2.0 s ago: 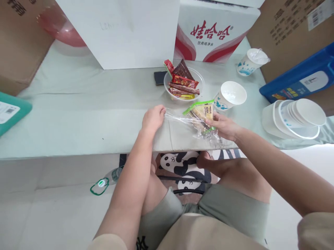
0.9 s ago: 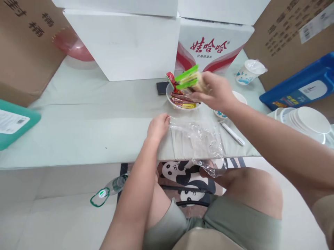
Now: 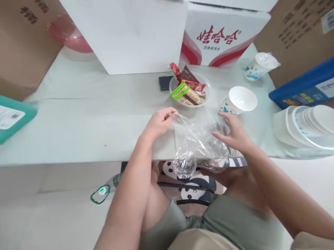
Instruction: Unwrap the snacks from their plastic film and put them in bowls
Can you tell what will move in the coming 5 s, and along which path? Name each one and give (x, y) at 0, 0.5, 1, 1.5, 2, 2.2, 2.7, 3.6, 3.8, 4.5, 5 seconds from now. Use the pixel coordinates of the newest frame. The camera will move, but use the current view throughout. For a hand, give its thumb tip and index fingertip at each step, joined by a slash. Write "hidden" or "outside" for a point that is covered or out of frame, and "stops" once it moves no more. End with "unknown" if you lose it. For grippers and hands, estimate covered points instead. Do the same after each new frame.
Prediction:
clear plastic film sheet: (197, 142) (196, 146) (196, 140) (208, 132) (212, 127) (210, 129) (207, 135) (200, 134) (203, 145) (209, 138) (210, 138)
left hand: (176, 115)/(177, 119) (178, 117)/(175, 118) (175, 109)/(168, 104) (177, 120)/(176, 120) (179, 115)/(177, 111) (182, 122)/(178, 114) (182, 120)/(178, 113) (182, 126)/(180, 109) (186, 131)/(185, 111) (213, 132)/(205, 128) (212, 130)/(204, 127)
right hand: (213, 131)/(216, 116) (219, 124)/(217, 119) (224, 117)/(226, 107) (244, 125)/(251, 109) (233, 121)/(234, 121) (233, 122)/(233, 121) (237, 119)/(238, 118) (226, 138)/(223, 125) (230, 135)/(229, 124) (215, 128)/(218, 128) (221, 128)/(222, 121)

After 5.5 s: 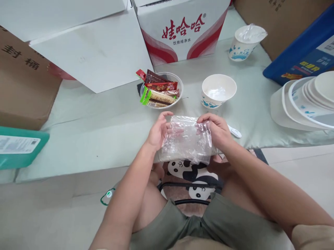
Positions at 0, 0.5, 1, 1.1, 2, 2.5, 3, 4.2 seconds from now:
green-edged biscuit packet: (157, 98) (157, 98) (157, 98) (157, 98) (157, 98) (157, 98) (157, 98) (170, 93)
clear plastic film sheet: (187, 140) (193, 125) (201, 117) (202, 120) (199, 121) (218, 87) (216, 91) (237, 80)
clear plastic bowl of snacks: (162, 90) (162, 90) (162, 90) (162, 90) (162, 90) (162, 90) (162, 90) (175, 83)
white paper cup with blue print: (218, 91) (218, 91) (218, 91) (218, 91) (218, 91) (218, 91) (218, 91) (241, 79)
left hand: (173, 120)/(172, 117) (190, 122)/(174, 107) (192, 125)/(185, 109) (193, 131)/(194, 117) (184, 124)/(183, 118) (186, 121)/(187, 119) (185, 121)/(187, 120) (168, 102)/(155, 99)
right hand: (200, 122)/(197, 123) (202, 120)/(205, 104) (219, 111)/(231, 91) (217, 115)/(223, 94) (209, 121)/(209, 122) (222, 85)/(218, 86) (206, 75)/(216, 81) (234, 92)/(228, 93)

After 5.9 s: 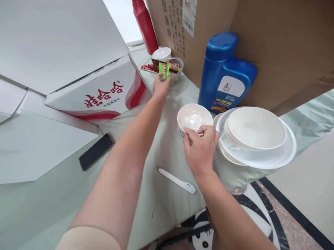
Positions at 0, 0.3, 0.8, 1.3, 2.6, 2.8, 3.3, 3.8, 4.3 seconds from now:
clear plastic film sheet: (194, 121) (190, 116) (178, 84) hidden hidden hidden hidden hidden hidden
white paper cup with blue print: (194, 120) (189, 116) (176, 87) (169, 78) hidden hidden hidden hidden (171, 83)
left hand: (168, 79)/(165, 76) (182, 135)/(183, 122) (180, 99)/(179, 97) (178, 90)/(175, 82) outside/(9, 246) outside/(18, 236) outside outside outside
right hand: (190, 133)/(182, 128) (188, 139)/(179, 124) (184, 140)/(178, 130) (184, 138)/(177, 129) (13, 236)/(14, 229) outside outside/(3, 183) outside outside

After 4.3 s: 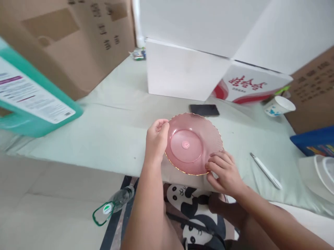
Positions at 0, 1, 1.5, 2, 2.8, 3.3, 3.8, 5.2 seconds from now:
pink scalloped bowl: (193, 144) (243, 133) (246, 134) (244, 133) (251, 136) stops
white utility knife: (266, 172) (271, 162) (278, 157) (277, 165) stops
left hand: (168, 123)/(170, 124) (225, 126)/(225, 128) (221, 138)/(225, 135) (225, 138)/(228, 132) (213, 131)/(215, 130) (194, 125)/(194, 133) (199, 134)/(202, 128) (163, 120)/(159, 117)
right hand: (211, 170)/(208, 171) (272, 165)/(270, 157) (280, 159)/(276, 153) (266, 161)/(263, 152) (256, 171)/(256, 168) (213, 163)/(208, 161) (219, 158)/(214, 153) (190, 145)/(185, 141)

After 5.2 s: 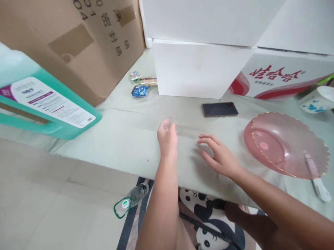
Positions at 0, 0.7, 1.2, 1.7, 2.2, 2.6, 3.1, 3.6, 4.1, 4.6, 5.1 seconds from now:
white utility knife: (317, 177) (317, 177) (317, 177) (317, 177) (317, 177) (317, 177) (326, 178) (317, 185) (305, 195) (317, 199) (314, 204)
green-edged biscuit packet: (148, 81) (148, 81) (148, 89) (158, 105) (188, 124) (192, 119) (270, 138) (258, 155) (256, 160) (251, 162) (246, 162)
clear plastic film wrapping: (148, 81) (148, 81) (148, 89) (158, 105) (188, 124) (192, 119) (270, 136) (259, 154) (257, 159) (251, 161) (247, 161)
blue wrapped snack: (140, 91) (140, 91) (146, 106) (165, 132) (202, 151) stops
small white wrapped snack: (135, 76) (135, 76) (131, 89) (139, 108) (141, 104) stops
left hand: (173, 123)/(169, 119) (145, 119)/(148, 119) (136, 119)/(139, 122) (133, 125)/(136, 129) (196, 129)/(188, 119) (189, 123)/(182, 111) (283, 142)/(262, 129) (280, 166)/(258, 148) (267, 173)/(255, 157) (261, 169)/(250, 158) (254, 166)/(240, 146)
right hand: (201, 150)/(196, 145) (127, 84)/(129, 77) (130, 100)/(129, 90) (147, 124)/(143, 118) (235, 172)/(230, 163) (244, 175)/(238, 166) outside unknown

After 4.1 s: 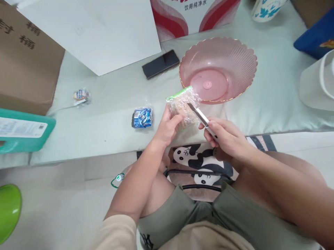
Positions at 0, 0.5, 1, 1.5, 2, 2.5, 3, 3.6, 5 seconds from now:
white utility knife: (202, 119) (203, 119) (198, 125) (228, 120) (254, 104) stops
green-edged biscuit packet: (184, 106) (182, 109) (181, 111) (182, 116) (191, 120) (200, 124) (203, 119) (204, 118) (190, 125)
clear plastic film wrapping: (184, 105) (182, 109) (182, 111) (182, 115) (191, 120) (200, 125) (200, 119) (201, 116) hidden
left hand: (185, 114)/(180, 104) (186, 112)/(180, 106) (183, 113)/(172, 99) (175, 114)/(167, 108) (185, 120)/(182, 113) (189, 118)/(189, 121) (166, 109)/(167, 109) (175, 103)/(177, 104) unknown
right hand: (204, 120)/(201, 131) (201, 120)/(199, 129) (199, 127)/(201, 136) (228, 125)/(228, 131) (230, 113)/(225, 111) (219, 118)/(209, 117) (251, 114)/(241, 115) (244, 100)/(233, 100) (192, 136)/(188, 124)

